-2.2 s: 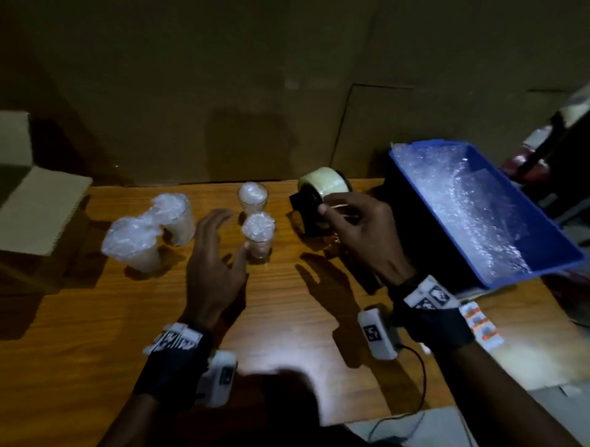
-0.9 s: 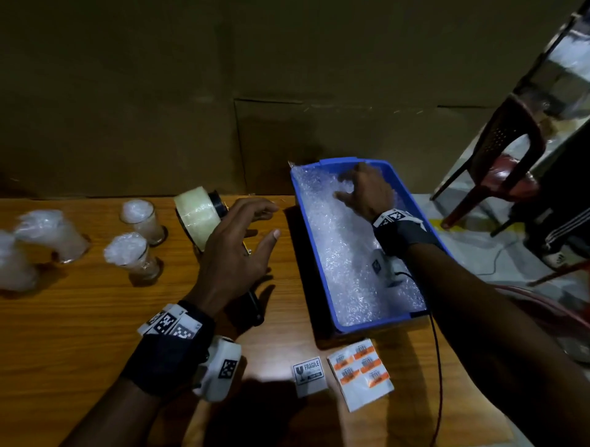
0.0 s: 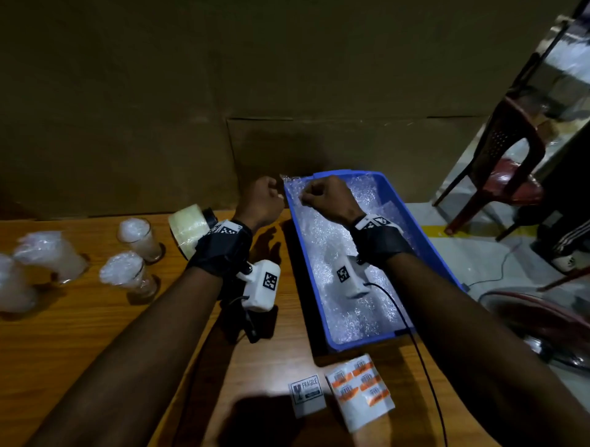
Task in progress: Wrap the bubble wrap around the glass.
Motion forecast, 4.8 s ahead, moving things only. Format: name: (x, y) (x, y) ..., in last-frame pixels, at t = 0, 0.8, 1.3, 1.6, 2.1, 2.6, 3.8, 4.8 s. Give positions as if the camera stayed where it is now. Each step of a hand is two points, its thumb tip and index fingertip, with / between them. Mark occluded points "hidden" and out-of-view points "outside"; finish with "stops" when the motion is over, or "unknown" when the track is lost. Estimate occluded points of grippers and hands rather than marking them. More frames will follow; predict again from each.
clear bubble wrap sheet: (343, 253) (345, 248) (386, 219) (410, 231) (438, 243) (532, 260) outside outside
left hand: (280, 195)/(274, 185) (292, 186)/(291, 186) (290, 179)/(289, 167) (363, 231)/(332, 238) (348, 257)/(359, 244) (391, 243)/(384, 227) outside outside
right hand: (304, 199)/(305, 205) (358, 183)/(355, 183) (485, 151)/(484, 156) (520, 165)/(514, 174) (581, 189)/(575, 200) outside (23, 313)/(52, 233) outside

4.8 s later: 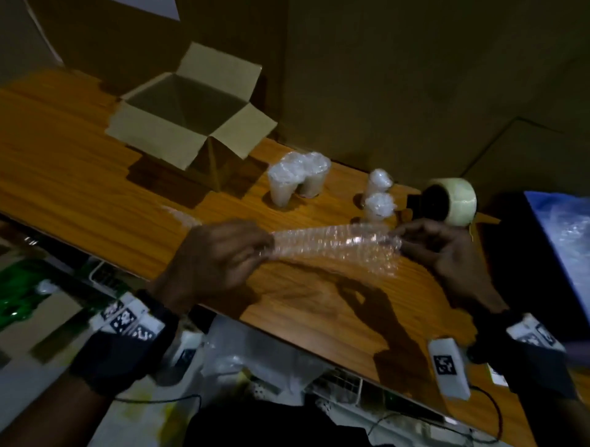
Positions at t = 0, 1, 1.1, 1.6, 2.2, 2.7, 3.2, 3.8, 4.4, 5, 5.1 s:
clear bubble wrap sheet: (334, 251) (300, 283) (297, 277) (294, 274) (294, 274) (294, 274) (294, 274) (297, 275) (293, 275) (289, 261) (286, 261)
drinking glass stuffed with bubble wrap: (378, 212) (378, 212) (378, 212) (383, 200) (338, 223) (343, 229) (345, 234) (342, 239) (348, 246) (348, 257) (348, 258)
left hand: (268, 252)/(269, 244) (294, 283)/(293, 244) (292, 274)/(292, 237) (307, 282)/(308, 242) (327, 241)/(325, 203) (334, 241)/(341, 216) (335, 247)/(345, 222) (344, 239)/(342, 212) (336, 261)/(343, 233) (336, 268)/(344, 246) (333, 271)/(343, 247)
right hand: (394, 246)/(390, 238) (378, 245)/(390, 233) (370, 235)/(389, 221) (369, 209)/(388, 193) (343, 240)/(344, 222) (380, 227)/(377, 221) (361, 247)/(361, 232) (362, 254)/(360, 237) (369, 252)/(368, 240) (368, 257)/(362, 249) (367, 263)/(362, 252)

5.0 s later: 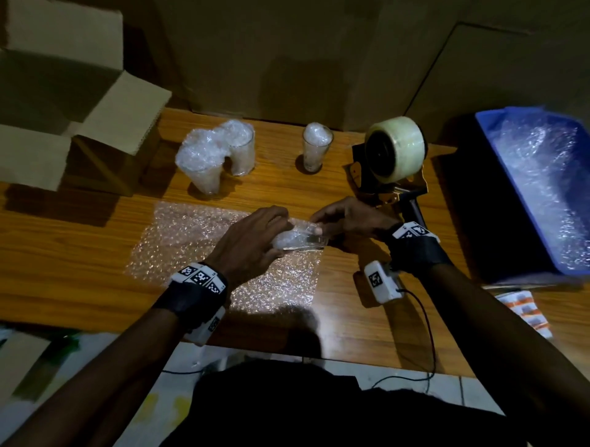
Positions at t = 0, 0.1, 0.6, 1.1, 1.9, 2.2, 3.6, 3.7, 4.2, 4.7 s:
clear bubble wrap sheet: (235, 256) (233, 256) (240, 253) (250, 253) (260, 250) (265, 249) (262, 251) (263, 249) (291, 198) (324, 202)
drinking glass stuffed with bubble wrap: (297, 238) (297, 239) (296, 246) (300, 235) (311, 232) (315, 238) (304, 265) (305, 261) (317, 233) (325, 225)
left hand: (286, 254)/(289, 228) (284, 258)/(288, 229) (285, 266)/(284, 224) (297, 249)/(286, 218) (303, 247)/(292, 214) (303, 256)/(297, 218) (300, 290)/(302, 238) (300, 289)/(297, 231) (276, 224)/(294, 205) (294, 224)/(314, 194)
right hand: (320, 231)/(313, 222) (319, 238)/(313, 225) (312, 260)/(315, 237) (318, 251)/(318, 225) (329, 246)/(331, 224) (338, 256)/(337, 232) (309, 291)/(305, 256) (309, 288)/(307, 254) (314, 257)/(323, 218) (321, 256)/(330, 213)

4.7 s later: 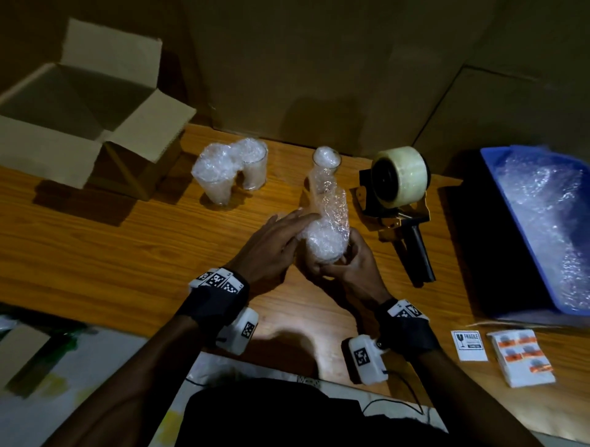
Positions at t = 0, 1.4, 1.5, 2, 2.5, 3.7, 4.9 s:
clear bubble wrap sheet: (327, 221) (335, 238) (335, 239) (335, 239) (329, 230) (299, 204) (304, 211)
drinking glass stuffed with bubble wrap: (325, 242) (329, 240) (329, 242) (333, 241) (328, 232) (296, 201) (301, 209)
left hand: (296, 239)/(318, 212) (334, 263)/(327, 215) (332, 262)/(326, 216) (339, 262)/(325, 215) (308, 232)/(308, 224) (312, 204)/(285, 173) (313, 227)/(308, 204)
right hand: (320, 273)/(332, 232) (358, 245)/(356, 240) (354, 248)/(352, 244) (324, 264)/(351, 244) (330, 244)/(351, 222) (321, 244)/(324, 235) (322, 233)/(331, 185)

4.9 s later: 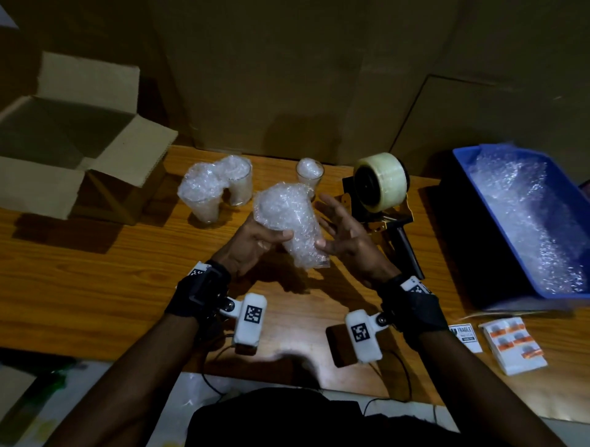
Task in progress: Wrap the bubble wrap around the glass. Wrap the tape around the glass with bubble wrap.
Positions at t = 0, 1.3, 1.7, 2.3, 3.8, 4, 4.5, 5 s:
clear bubble wrap sheet: (292, 222) (284, 251) (285, 255) (286, 253) (293, 243) (292, 245) (281, 256) (280, 260)
drinking glass stuffed with bubble wrap: (289, 221) (282, 252) (284, 256) (283, 254) (289, 244) (289, 247) (280, 256) (279, 260)
tape dispenser gun with clear tape roll: (379, 202) (379, 202) (379, 202) (379, 202) (377, 189) (352, 191) (323, 220) (325, 223)
left hand: (302, 238)/(295, 215) (294, 275)/(277, 230) (288, 281)/(279, 228) (299, 269)/(284, 236) (298, 251)/(277, 240) (298, 252)/(275, 243) (300, 259)/(272, 242) (296, 266)/(273, 248)
right hand: (312, 242)/(316, 195) (301, 254)/(298, 237) (298, 253)/(292, 238) (302, 248)/(301, 241) (377, 236)/(383, 246) (354, 244)/(361, 252) (331, 271)/(337, 282) (332, 275)/(339, 285)

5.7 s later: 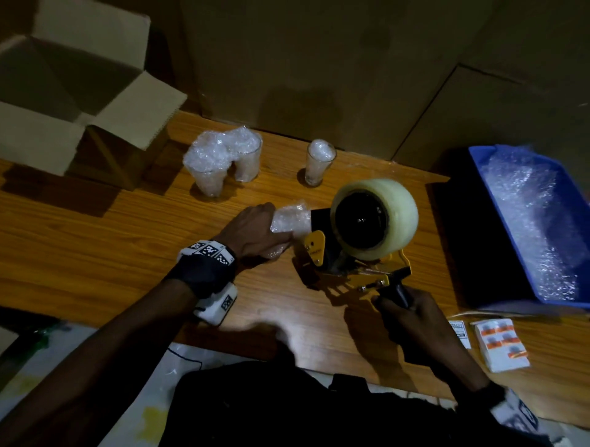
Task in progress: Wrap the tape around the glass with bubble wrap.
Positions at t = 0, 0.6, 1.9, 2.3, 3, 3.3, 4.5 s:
clear bubble wrap sheet: (289, 225) (276, 239) (279, 228) (274, 226) (274, 210) (268, 210) (283, 215)
drinking glass stuffed with bubble wrap: (287, 227) (274, 241) (277, 230) (272, 228) (272, 212) (266, 212) (281, 216)
tape dispenser gun with clear tape roll: (365, 239) (355, 248) (335, 239) (340, 238) (344, 239) (341, 229) (357, 222)
left hand: (296, 233)/(272, 220) (290, 242)/(277, 234) (278, 219)/(272, 220) (275, 247)/(270, 211) (274, 209)/(260, 201) (270, 199)/(258, 197) (285, 228)/(276, 204)
right hand: (375, 299)/(381, 306) (367, 301)/(373, 312) (352, 287)/(358, 297) (353, 285)/(359, 296) (358, 293)/(363, 300) (353, 282)/(358, 289) (366, 277)/(370, 283)

